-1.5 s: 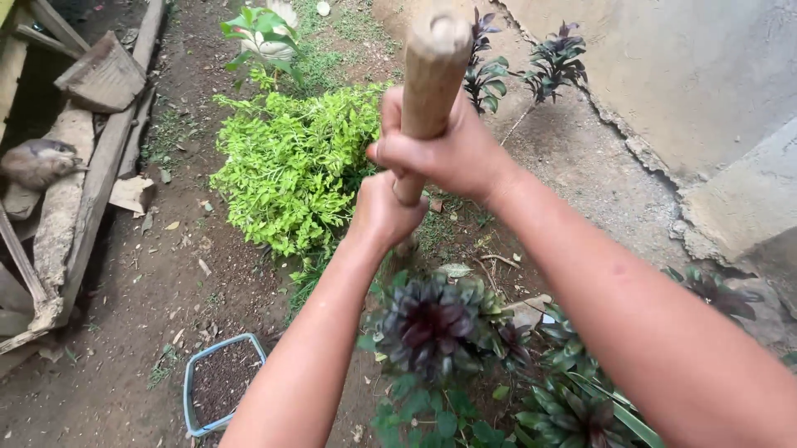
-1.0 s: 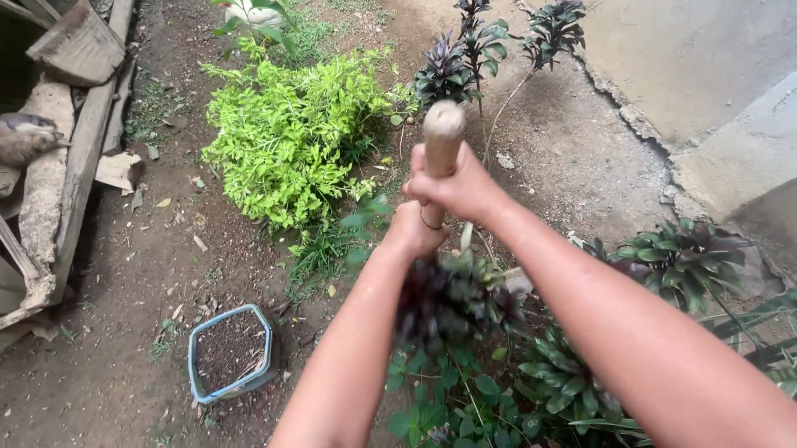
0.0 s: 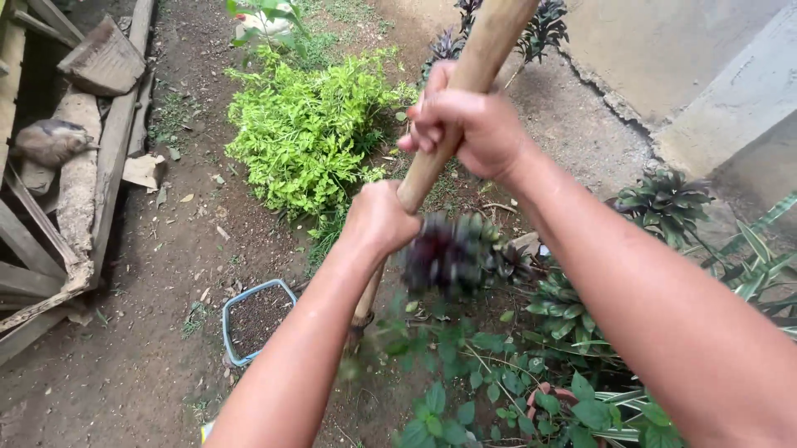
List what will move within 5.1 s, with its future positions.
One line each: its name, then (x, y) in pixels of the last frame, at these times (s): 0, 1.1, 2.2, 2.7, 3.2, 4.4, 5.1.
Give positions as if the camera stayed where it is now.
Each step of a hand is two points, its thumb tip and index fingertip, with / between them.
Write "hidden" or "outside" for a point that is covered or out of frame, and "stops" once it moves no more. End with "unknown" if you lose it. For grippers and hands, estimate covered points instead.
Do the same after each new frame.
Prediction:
wooden-handled stick broom: (411, 197) (443, 225) (345, 290) (268, 385) outside outside outside
left hand: (412, 219)/(413, 200) (455, 217)/(450, 194) (372, 294)/(357, 274) (302, 355)/(275, 306) (207, 426)/(188, 418) outside outside
right hand: (423, 106)/(439, 105) (423, 226)/(433, 212) (290, 244)/(313, 243) (210, 410)/(224, 385) outside outside outside

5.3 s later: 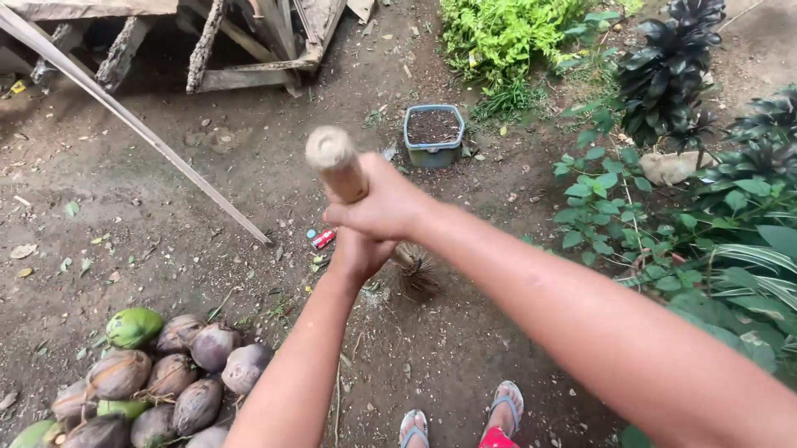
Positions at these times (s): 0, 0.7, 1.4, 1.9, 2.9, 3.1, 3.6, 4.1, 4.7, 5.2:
wooden-handled stick broom: (371, 224) (314, 260) (259, 288) (378, 211) (586, 106) (558, 109) (568, 49) outside outside outside
left hand: (400, 227)/(392, 200) (348, 246)/(310, 203) (288, 274)/(258, 236) (398, 212)/(394, 206) (613, 112)/(600, 68) (581, 125)/(579, 100) (557, 87)/(545, 85) (610, 14)/(602, 3) outside outside
right hand: (326, 217)/(336, 204) (269, 251)/(276, 217) (208, 288)/(223, 269) (320, 203)/(330, 186) (571, 82)/(588, 82) (548, 78)/(562, 79) outside outside outside outside

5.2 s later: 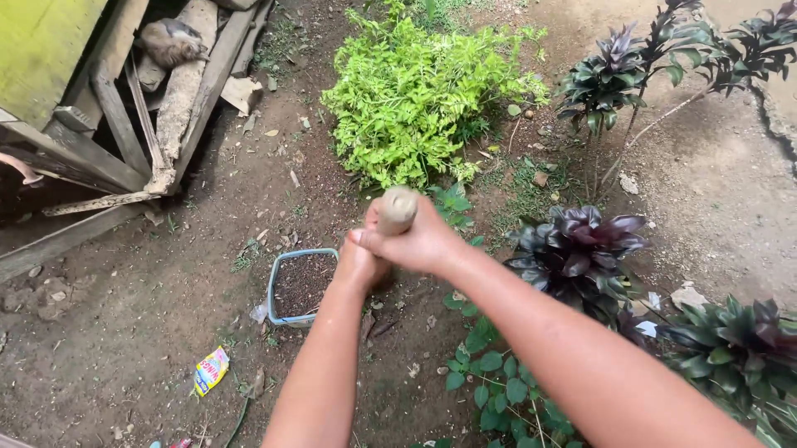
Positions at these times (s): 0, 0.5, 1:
wooden-handled stick broom: (384, 243) (380, 207) (405, 203)
left hand: (403, 243)/(399, 217) (388, 212)/(383, 203) (409, 217)/(408, 213)
right hand: (350, 239)/(373, 236) (344, 184)/(373, 179) (380, 167)/(398, 161)

